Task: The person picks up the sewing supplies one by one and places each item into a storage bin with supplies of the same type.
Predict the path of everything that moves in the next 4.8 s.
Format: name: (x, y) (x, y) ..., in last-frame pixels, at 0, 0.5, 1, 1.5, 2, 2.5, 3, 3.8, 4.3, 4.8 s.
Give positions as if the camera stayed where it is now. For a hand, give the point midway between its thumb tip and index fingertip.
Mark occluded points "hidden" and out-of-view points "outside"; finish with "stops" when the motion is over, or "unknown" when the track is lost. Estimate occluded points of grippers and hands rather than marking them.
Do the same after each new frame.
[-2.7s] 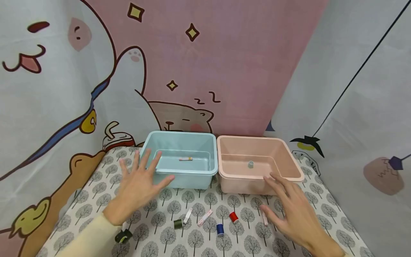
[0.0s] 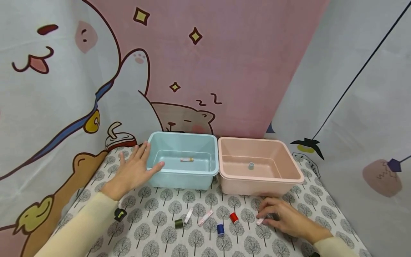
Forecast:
pale pink sewing clip: (261, 219) (260, 219) (258, 216) (253, 209) (245, 200) (236, 186) (229, 170) (217, 153) (210, 144) (202, 140)
right hand: (264, 222) (263, 221) (262, 217) (258, 213) (249, 204) (241, 189) (235, 174) (221, 156) (213, 146) (205, 141)

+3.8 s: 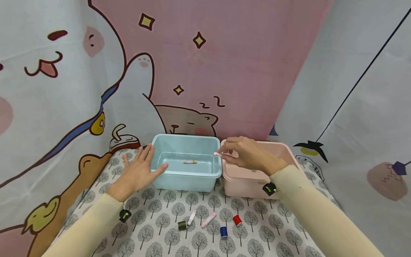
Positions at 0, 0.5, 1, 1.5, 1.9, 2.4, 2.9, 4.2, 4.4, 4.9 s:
pale pink sewing clip: (220, 155) (213, 146) (205, 142) (205, 138) (205, 163) stops
right hand: (224, 158) (216, 148) (208, 143) (208, 140) (211, 140) (213, 145) (219, 157) (237, 196) (237, 202) (238, 214)

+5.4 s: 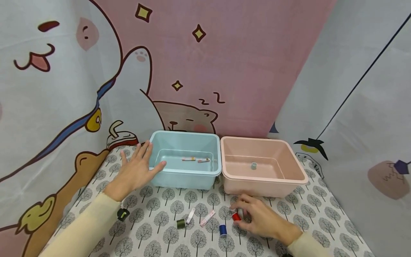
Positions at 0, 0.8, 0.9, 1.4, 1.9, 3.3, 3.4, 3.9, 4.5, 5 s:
red thread spool: (236, 218) (238, 212) (238, 211) (239, 202) (240, 193) (248, 151) (248, 149) (247, 143) (240, 164) (240, 164)
right hand: (236, 218) (239, 217) (240, 214) (241, 205) (241, 196) (250, 154) (250, 151) (249, 144) (253, 148) (253, 152)

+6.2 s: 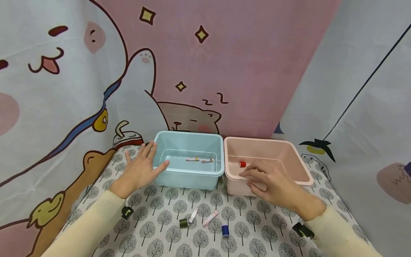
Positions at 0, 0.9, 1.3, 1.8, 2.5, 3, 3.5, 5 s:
dark blue thread spool: (225, 231) (225, 231) (225, 231) (225, 231) (225, 231) (225, 230) (223, 230) (232, 207)
right hand: (249, 181) (239, 205) (235, 218) (230, 228) (227, 235) (227, 235) (227, 236) (232, 212)

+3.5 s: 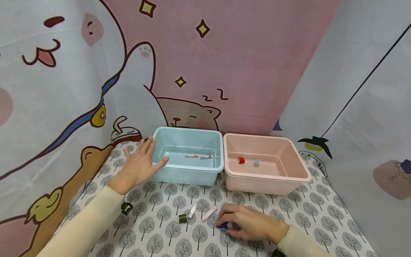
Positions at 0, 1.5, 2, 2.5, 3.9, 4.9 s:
dark blue thread spool: (223, 226) (232, 203) (236, 194) (242, 180) (256, 146) (266, 141)
right hand: (226, 231) (231, 208) (236, 198) (242, 183) (256, 148) (267, 143)

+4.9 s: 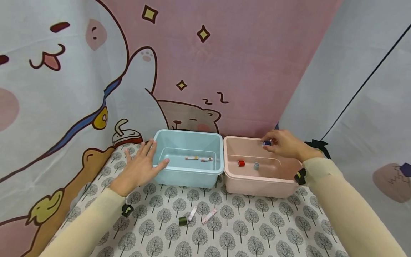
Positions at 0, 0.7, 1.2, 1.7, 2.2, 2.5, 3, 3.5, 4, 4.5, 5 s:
dark blue thread spool: (266, 143) (273, 144) (262, 165) stops
right hand: (267, 146) (273, 147) (273, 147) (272, 147) (268, 150) (266, 152) (260, 158) (252, 168) (242, 176) (230, 191) (221, 204)

